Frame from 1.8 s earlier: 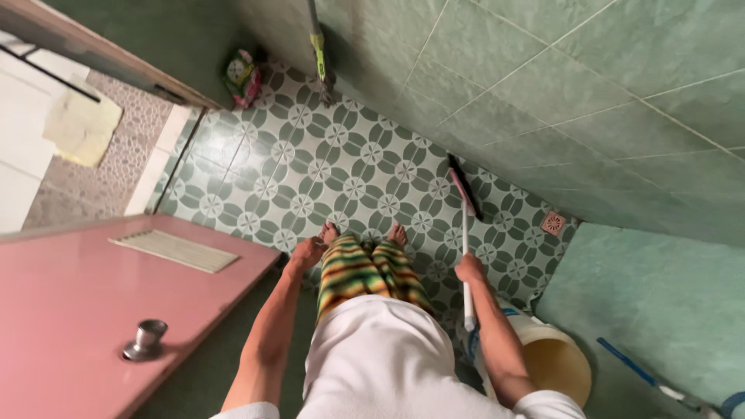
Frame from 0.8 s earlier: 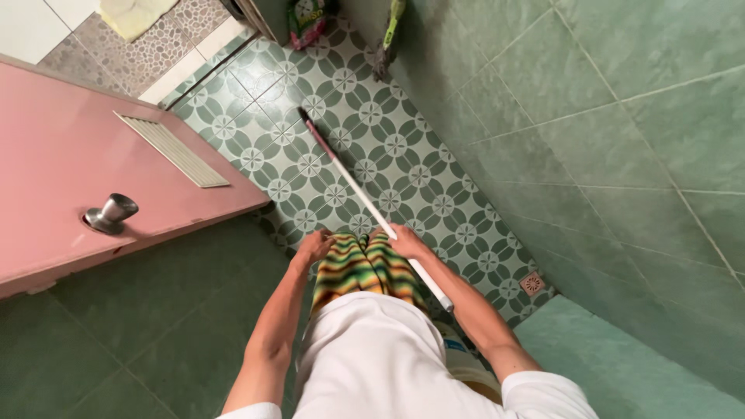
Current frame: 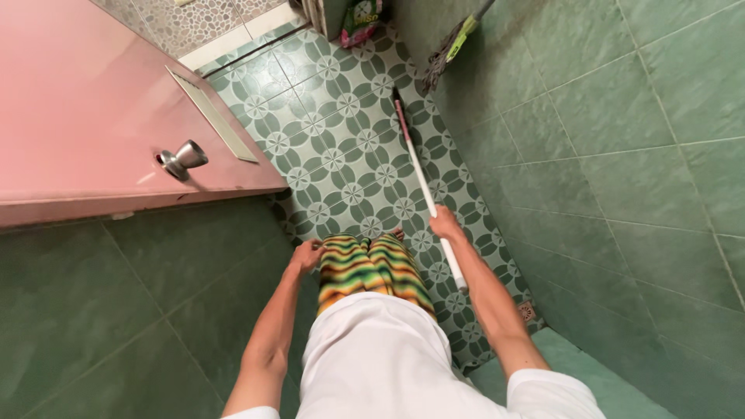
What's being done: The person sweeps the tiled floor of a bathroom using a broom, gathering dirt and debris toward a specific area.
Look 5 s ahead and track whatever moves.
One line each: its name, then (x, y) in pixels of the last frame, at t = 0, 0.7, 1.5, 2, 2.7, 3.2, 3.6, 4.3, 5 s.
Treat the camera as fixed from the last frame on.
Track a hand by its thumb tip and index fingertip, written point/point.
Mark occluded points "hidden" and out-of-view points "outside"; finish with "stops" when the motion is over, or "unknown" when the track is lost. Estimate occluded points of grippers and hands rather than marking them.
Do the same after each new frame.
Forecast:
broom with white handle and pink head with black bristles: (420, 177) (382, 201) (389, 186) (409, 167) (369, 180) (394, 150) (337, 157) (344, 130) (295, 140)
left hand: (330, 245)/(324, 239) (335, 251)/(328, 243) (379, 232)/(373, 230) (377, 234)/(372, 236) (370, 234)/(366, 234) (351, 239)/(340, 234) (333, 202)/(327, 198) (299, 196)/(292, 193) (297, 185)/(290, 180)
right hand: (428, 213)/(428, 206) (402, 227)/(398, 223) (417, 211)/(410, 207) (430, 185)/(427, 185) (395, 198)/(391, 197) (412, 168)/(410, 169) (365, 176)/(360, 173) (367, 143)/(364, 145) (318, 156)/(314, 156)

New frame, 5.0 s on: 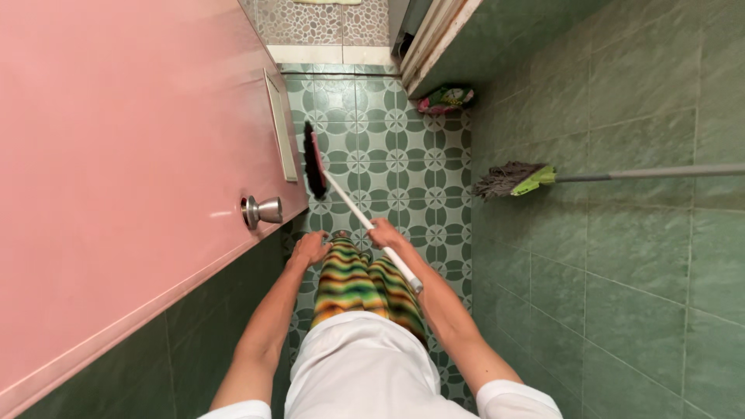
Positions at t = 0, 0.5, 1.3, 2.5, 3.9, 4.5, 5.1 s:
broom with white handle and pink head with black bristles: (350, 204) (391, 190) (397, 153) (373, 119) (423, 176) (411, 194) (434, 207)
left hand: (332, 244)/(326, 234) (330, 243)/(326, 233) (342, 215)/(334, 208) (356, 206)/(347, 201) (354, 233)/(347, 226) (353, 253)/(346, 244) (391, 255)/(376, 244)
right hand: (364, 230)/(360, 225) (401, 220)/(398, 214) (412, 174)/(407, 175) (398, 145)/(388, 140) (434, 202)/(432, 201) (422, 218)/(422, 221) (455, 240)/(447, 234)

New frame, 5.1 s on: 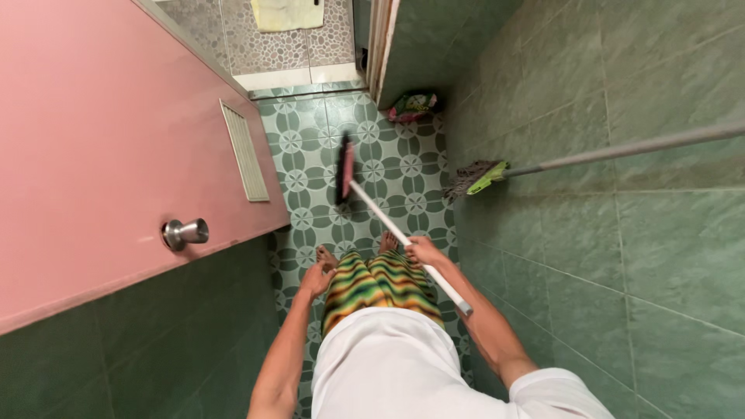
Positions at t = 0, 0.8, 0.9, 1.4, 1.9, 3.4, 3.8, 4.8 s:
broom with white handle and pink head with black bristles: (381, 215) (431, 195) (422, 201) (423, 219) (428, 202) (393, 237) (431, 205) (385, 173)
left hand: (341, 266)/(328, 256) (363, 260)/(355, 253) (363, 258)/(356, 251) (364, 261)/(357, 255) (362, 262)/(356, 256) (360, 266)/(354, 260) (367, 256)/(359, 250) (346, 222)/(340, 218)
right hand: (403, 246)/(396, 241) (448, 219)/(443, 213) (443, 226)/(438, 219) (448, 242)/(447, 240) (453, 226)/(449, 222) (428, 255)/(423, 248) (457, 223)/(459, 223) (406, 185)/(402, 178)

